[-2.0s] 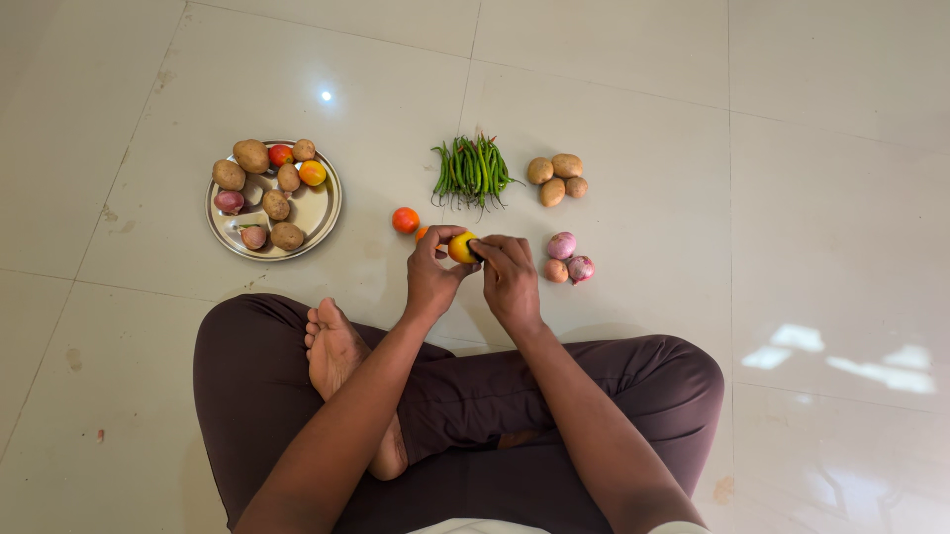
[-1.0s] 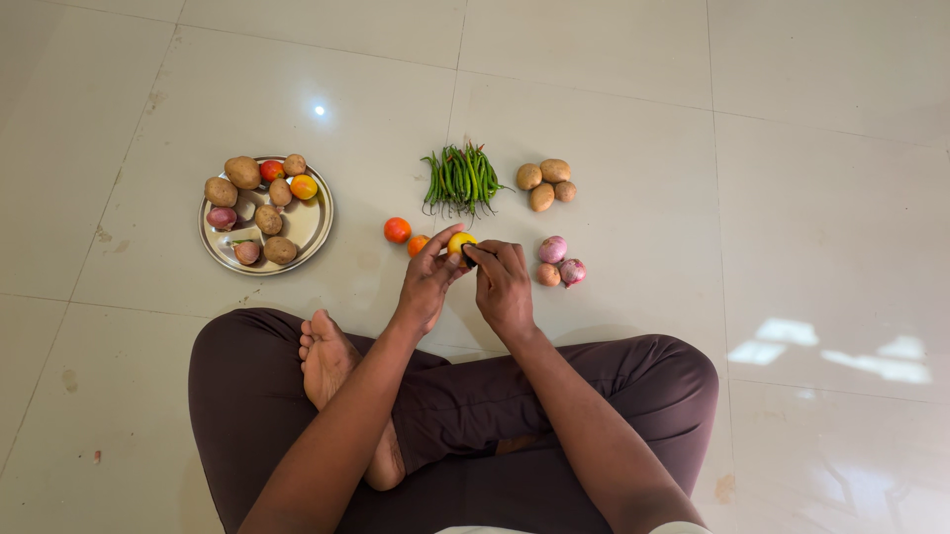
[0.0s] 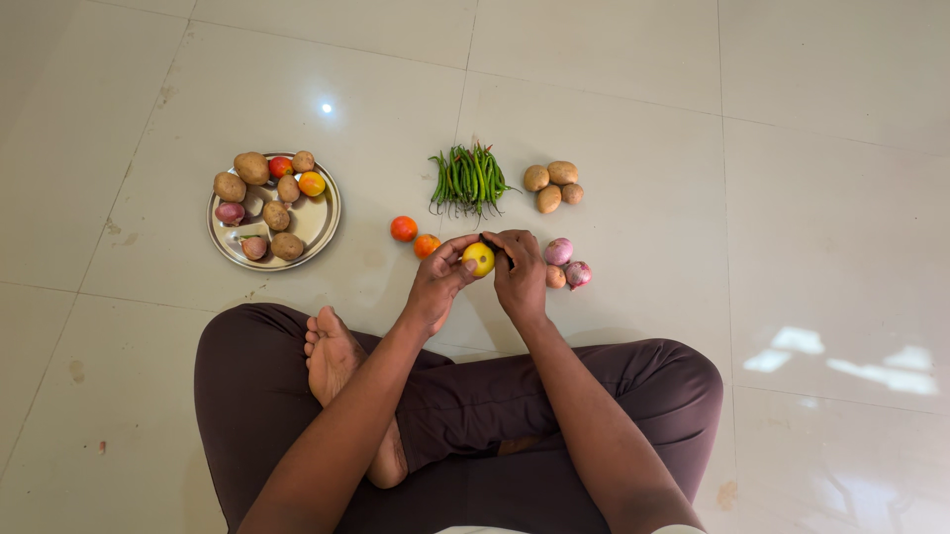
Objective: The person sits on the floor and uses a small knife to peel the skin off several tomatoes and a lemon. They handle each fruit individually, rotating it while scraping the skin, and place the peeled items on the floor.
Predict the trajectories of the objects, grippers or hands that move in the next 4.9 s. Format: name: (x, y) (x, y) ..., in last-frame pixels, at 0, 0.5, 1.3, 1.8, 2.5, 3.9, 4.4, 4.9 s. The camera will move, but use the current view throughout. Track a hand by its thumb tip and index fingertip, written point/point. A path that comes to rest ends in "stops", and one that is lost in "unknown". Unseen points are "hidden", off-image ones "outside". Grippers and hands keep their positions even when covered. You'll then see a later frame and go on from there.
small black scraping tool: (502, 252) (498, 254) (503, 250) (494, 256) (476, 255) (497, 257) (482, 255) (470, 264)
left hand: (473, 261)/(477, 239) (455, 248)/(468, 231) (477, 266)/(472, 232) (475, 263)/(471, 235) (473, 264)/(466, 235) (471, 262)/(459, 228) (475, 268)/(469, 237) (473, 263)/(458, 233)
right hand: (500, 252)/(487, 234) (494, 251)/(487, 232) (502, 250)/(492, 230) (495, 254)/(482, 238) (488, 262)/(472, 245) (491, 256)/(488, 235) (495, 260)/(480, 243) (486, 267)/(467, 252)

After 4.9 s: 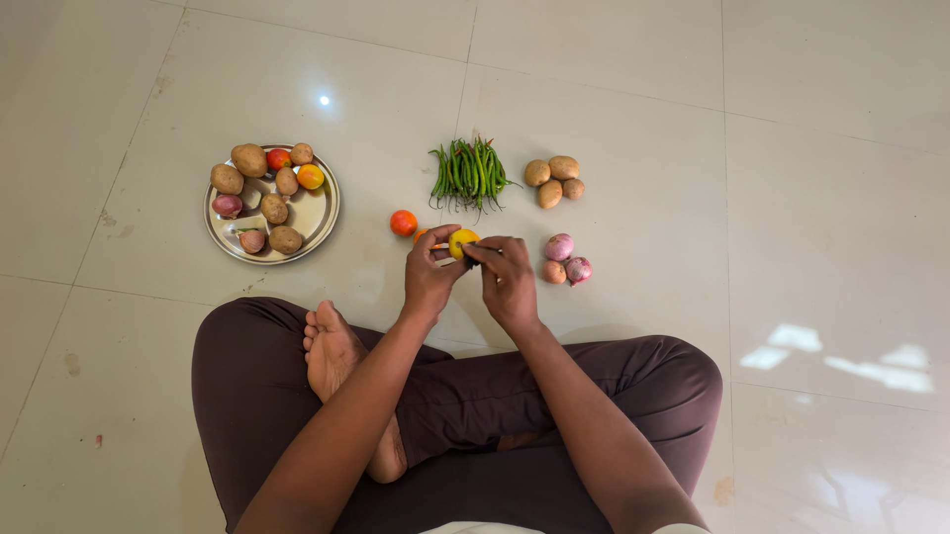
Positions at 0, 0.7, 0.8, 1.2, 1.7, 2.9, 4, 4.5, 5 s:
small black scraping tool: (471, 258) (497, 250) (472, 260) (483, 246) (492, 246) (494, 255) (494, 248) stops
left hand: (473, 257)/(458, 227) (482, 262)/(473, 225) (477, 260)/(465, 222) (480, 268)/(467, 232) (482, 271)/(476, 234) (479, 262)/(472, 230) (483, 275)/(476, 238) (476, 256)/(470, 220) (482, 269)/(472, 231)
right hand: (486, 262)/(468, 246) (499, 248)/(487, 231) (486, 262)/(469, 249) (493, 249)/(479, 236) (500, 248)/(484, 234) (497, 255)/(485, 237) (499, 249)/(482, 234) stops

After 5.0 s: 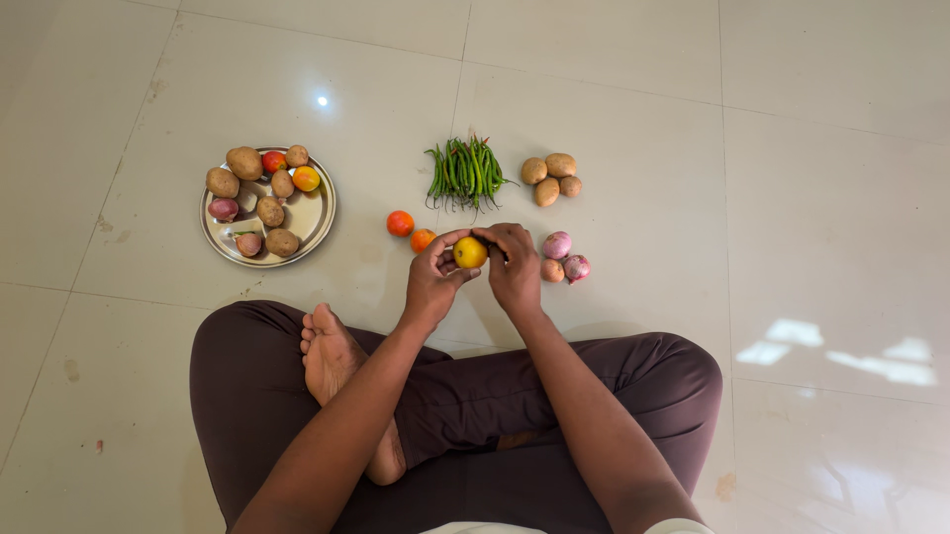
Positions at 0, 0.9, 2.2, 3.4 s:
small black scraping tool: (490, 246) (470, 251) (466, 259) (497, 249)
right hand: (494, 246)/(479, 230) (488, 255)/(466, 241) (475, 265)/(462, 249) (495, 246)/(483, 228)

